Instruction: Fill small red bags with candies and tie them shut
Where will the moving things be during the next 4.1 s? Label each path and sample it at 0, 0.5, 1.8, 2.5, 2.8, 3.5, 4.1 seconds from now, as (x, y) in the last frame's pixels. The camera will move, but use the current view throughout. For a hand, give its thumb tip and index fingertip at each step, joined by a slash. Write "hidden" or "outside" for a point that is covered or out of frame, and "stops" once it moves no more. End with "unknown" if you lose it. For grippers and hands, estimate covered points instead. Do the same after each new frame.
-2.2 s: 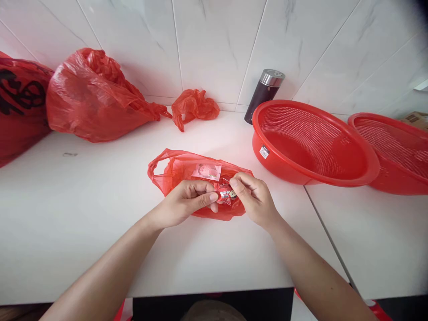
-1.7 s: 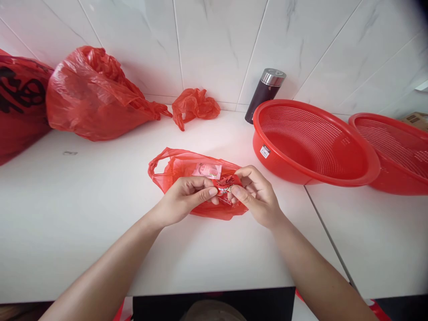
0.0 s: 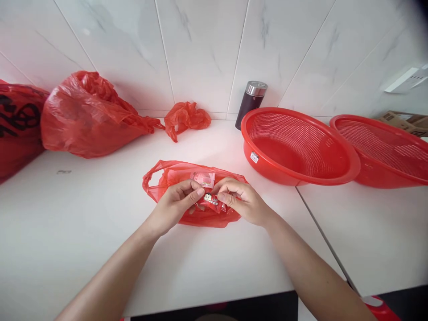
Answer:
small red cartoon candy: (211, 198) (212, 187) (264, 160) (259, 162) (211, 187) (215, 182) (219, 178)
left hand: (205, 188)/(205, 198) (205, 189)/(200, 196) (197, 196)/(195, 199) (198, 207)/(198, 203) (190, 195)/(191, 201) (195, 213)/(197, 213) (195, 211)/(196, 213)
right hand: (219, 194)/(220, 203) (222, 184)/(222, 192) (267, 158)/(266, 172) (267, 158)/(263, 173) (227, 179)/(224, 185) (216, 198)/(208, 190) (222, 184)/(214, 175)

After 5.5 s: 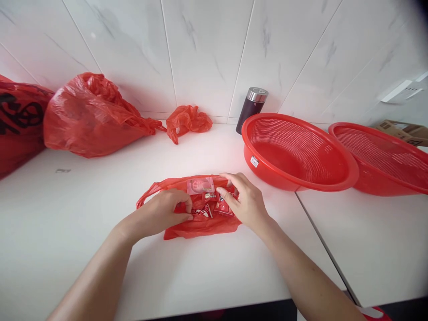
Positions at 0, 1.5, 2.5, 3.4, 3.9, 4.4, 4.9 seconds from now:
red and white snack packet: (202, 211) (209, 196) (212, 189) (207, 197) (199, 208) stops
left hand: (190, 215)/(186, 218) (199, 187)/(195, 202) (201, 189)/(203, 198) (204, 199)/(204, 200) (193, 200)/(190, 188) (150, 218)/(144, 212) (152, 218)/(151, 224)
right hand: (219, 190)/(217, 181) (217, 191)/(223, 205) (218, 198)/(224, 214) (210, 207)/(218, 216) (233, 179)/(234, 182) (244, 198)/(245, 181) (250, 196)/(242, 192)

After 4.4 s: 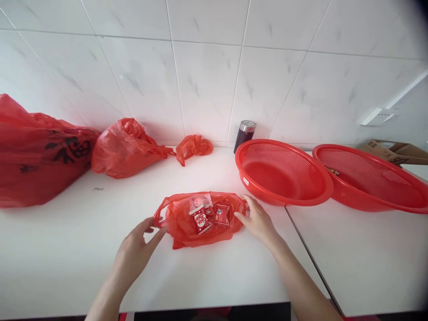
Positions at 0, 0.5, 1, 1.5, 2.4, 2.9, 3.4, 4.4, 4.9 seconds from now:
small red plastic bag with candies: (202, 219) (203, 221) (189, 229) (204, 209) (179, 243) (196, 253) (198, 266) (217, 218) (205, 242)
left hand: (167, 225)/(161, 222) (170, 223)/(168, 228) (122, 149)/(133, 150) (147, 161)/(160, 162) (154, 242)/(154, 204) (140, 216)/(137, 197) (237, 226)/(238, 207) (198, 193)/(213, 196) (191, 206)/(215, 187)
right hand: (238, 212)/(240, 197) (241, 209)/(236, 207) (255, 144)/(246, 129) (258, 147)/(247, 132) (204, 197)/(170, 157) (251, 196)/(230, 166) (219, 196)/(224, 196) (224, 183)/(213, 178) (213, 198)/(212, 195)

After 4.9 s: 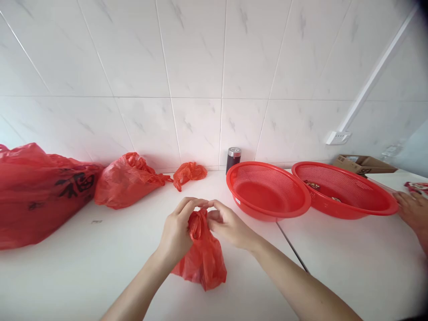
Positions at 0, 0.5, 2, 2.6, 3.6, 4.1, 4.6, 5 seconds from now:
small red plastic bag with candies: (202, 255) (200, 249) (199, 232) (197, 237) (197, 247) (75, 263) (59, 251) (59, 251)
left hand: (189, 225)/(208, 206) (194, 220)/(202, 208) (184, 220)/(183, 229) (180, 224)/(182, 225) (190, 237)/(194, 231) (85, 238)/(74, 248) (130, 200)/(127, 200) (148, 184)/(141, 178)
right hand: (207, 215)/(206, 213) (210, 206)/(203, 211) (222, 223)/(213, 221) (213, 220)/(211, 224) (227, 208)/(221, 219) (217, 215)/(218, 225) (212, 219)/(216, 229) (211, 217)/(215, 227)

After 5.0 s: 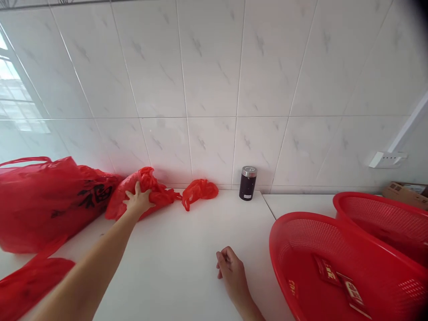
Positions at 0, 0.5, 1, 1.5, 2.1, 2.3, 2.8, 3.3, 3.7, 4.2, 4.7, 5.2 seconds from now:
red bag stuffed with plastic bags: (140, 194) (194, 203) (190, 201) stops
small thin red plastic bag: (199, 192) (199, 192) (199, 192) (249, 213) (217, 273) (209, 266) (198, 278) (213, 281) (190, 304) (202, 303) outside outside
left hand: (157, 200)/(151, 193) (173, 207)/(180, 203) (212, 210)/(219, 210) (239, 212)/(238, 211) (202, 269)/(201, 262) (169, 257)/(168, 253) (170, 255)/(176, 257) (162, 290)/(171, 285) (118, 286)/(116, 280) (148, 290)/(167, 262) (162, 320)/(171, 299) outside/(178, 294)
right hand: (218, 251)/(222, 264) (217, 251)/(221, 264) (217, 252)/(220, 264) (219, 253)/(222, 264) (228, 250)/(226, 252) (239, 244)/(234, 248) (225, 280)/(228, 284) (195, 310)/(185, 309) outside/(216, 307) outside outside/(239, 296) (312, 302)/(303, 294)

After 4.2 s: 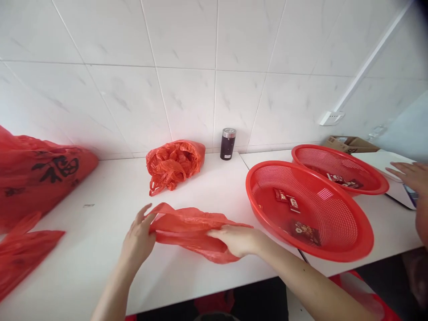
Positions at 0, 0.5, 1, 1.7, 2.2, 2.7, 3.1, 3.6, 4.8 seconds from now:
small thin red plastic bag: (197, 232) (214, 257) (216, 262) (236, 285) (218, 243) (213, 240) stops
dark red packet with white label: (281, 230) (281, 230) (281, 230) (258, 213) (235, 196) (211, 236) (210, 234) (214, 221) (217, 238)
left hand: (151, 231)/(164, 212) (170, 241)/(174, 230) (176, 242)/(179, 227) (184, 254)/(192, 253) (187, 234)/(187, 219) (189, 235)/(183, 215) (188, 233)/(183, 214) (188, 231)/(180, 214) (169, 227)/(165, 211)
right hand: (232, 251)/(206, 236) (241, 218)/(227, 210) (271, 211)/(266, 209) (263, 208)/(264, 207) (230, 197)/(234, 193) (224, 217)/(219, 218) (214, 244)/(208, 230) (210, 229)/(217, 224) (269, 194)/(263, 177)

